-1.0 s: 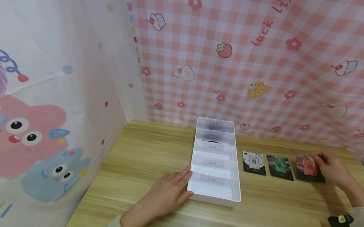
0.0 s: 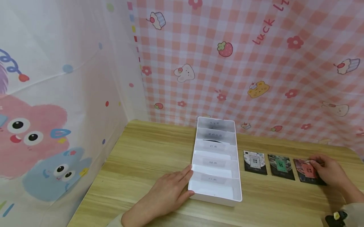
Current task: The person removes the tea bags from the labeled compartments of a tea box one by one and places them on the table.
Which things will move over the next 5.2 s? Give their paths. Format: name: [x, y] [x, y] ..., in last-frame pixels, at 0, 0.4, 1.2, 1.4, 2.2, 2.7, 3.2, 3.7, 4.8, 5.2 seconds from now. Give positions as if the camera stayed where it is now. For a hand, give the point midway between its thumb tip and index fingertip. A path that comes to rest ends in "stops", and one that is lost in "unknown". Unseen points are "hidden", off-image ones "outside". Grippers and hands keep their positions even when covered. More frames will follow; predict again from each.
right hand: [304, 156] [308, 156] [311, 150] [309, 148] [294, 143] [281, 140] [264, 139] [247, 138] [220, 138] [213, 140]

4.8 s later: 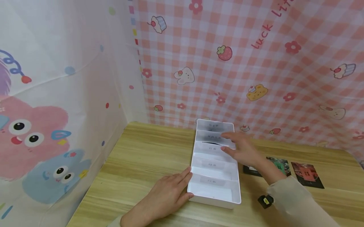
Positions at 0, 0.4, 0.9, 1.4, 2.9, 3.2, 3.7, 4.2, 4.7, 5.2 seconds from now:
yellow tea bag: [214, 143] [214, 143] [214, 143] [215, 144] [229, 135] [236, 136] [249, 143] [259, 152] [266, 165] [266, 177]
right hand: [219, 140] [213, 142] [212, 145] [212, 146] [233, 129] [240, 130] [254, 136] [264, 144] [270, 154] [267, 164]

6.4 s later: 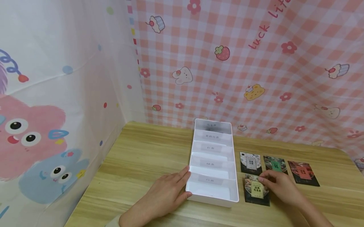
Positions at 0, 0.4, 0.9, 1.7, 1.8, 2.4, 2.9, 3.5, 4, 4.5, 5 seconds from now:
right hand: [253, 176] [251, 177] [254, 174] [250, 151] [248, 149] [234, 136] [224, 131] [216, 132] [216, 133] [217, 131] [222, 126]

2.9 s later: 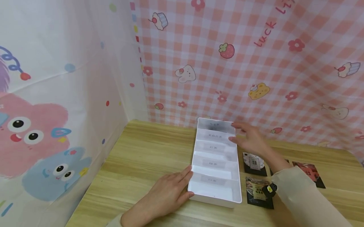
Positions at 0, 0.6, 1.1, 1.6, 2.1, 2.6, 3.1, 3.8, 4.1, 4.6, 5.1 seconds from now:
teal tea bag: hidden hidden [218, 131] [218, 130] [221, 128] [225, 128] [235, 132] [261, 144] [269, 148] [283, 157] [297, 169]
right hand: [228, 130] [219, 131] [219, 132] [220, 130] [225, 125] [230, 123] [240, 127] [266, 137] [277, 141] [292, 149] [304, 160]

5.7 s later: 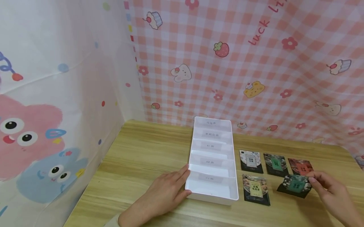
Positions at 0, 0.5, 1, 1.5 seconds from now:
teal tea bag: [295, 185] [293, 191] [289, 192] [287, 192]
right hand: [301, 173] [295, 175] [289, 178] [285, 179]

